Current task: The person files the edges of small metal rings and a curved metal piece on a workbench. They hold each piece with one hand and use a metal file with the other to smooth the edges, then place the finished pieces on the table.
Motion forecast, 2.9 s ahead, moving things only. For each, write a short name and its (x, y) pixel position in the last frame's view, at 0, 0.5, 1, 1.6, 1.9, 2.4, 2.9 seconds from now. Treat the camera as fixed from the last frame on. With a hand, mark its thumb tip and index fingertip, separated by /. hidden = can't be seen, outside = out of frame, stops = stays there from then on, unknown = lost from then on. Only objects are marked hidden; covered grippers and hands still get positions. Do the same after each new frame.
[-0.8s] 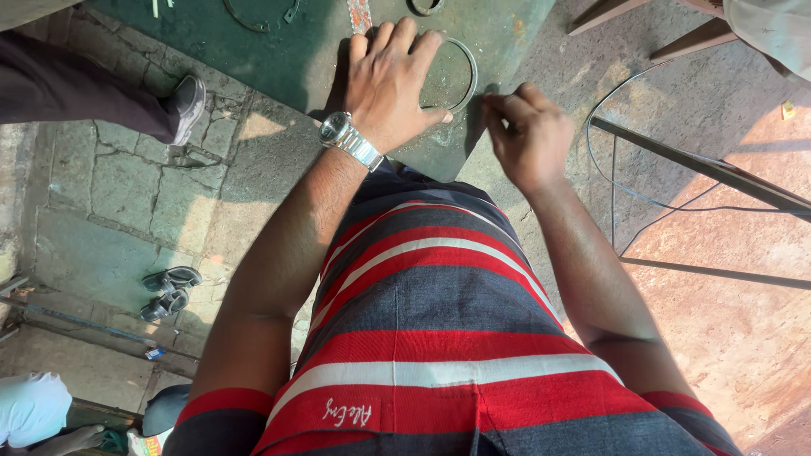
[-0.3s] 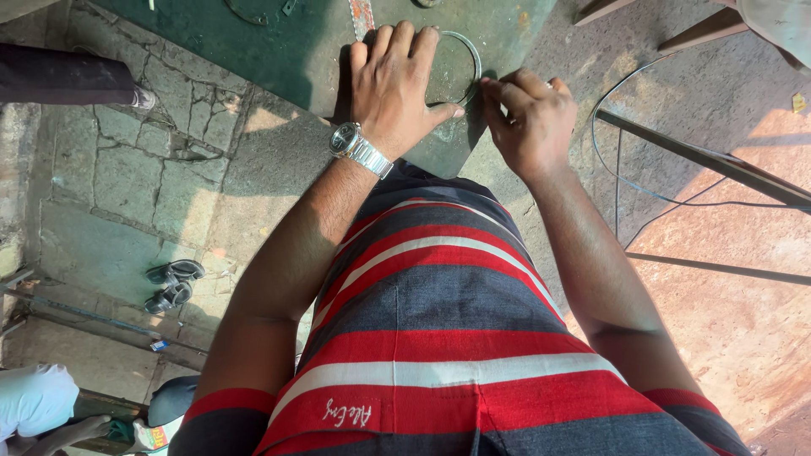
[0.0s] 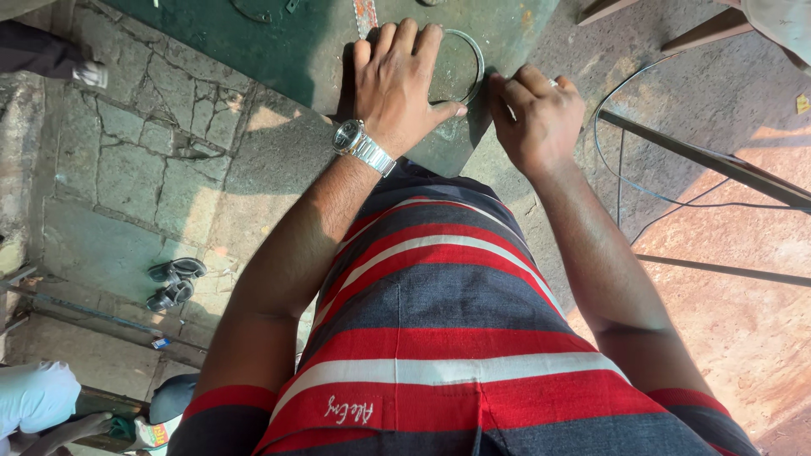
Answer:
right hand: (495, 85)/(500, 86) (485, 100)/(489, 91) stops

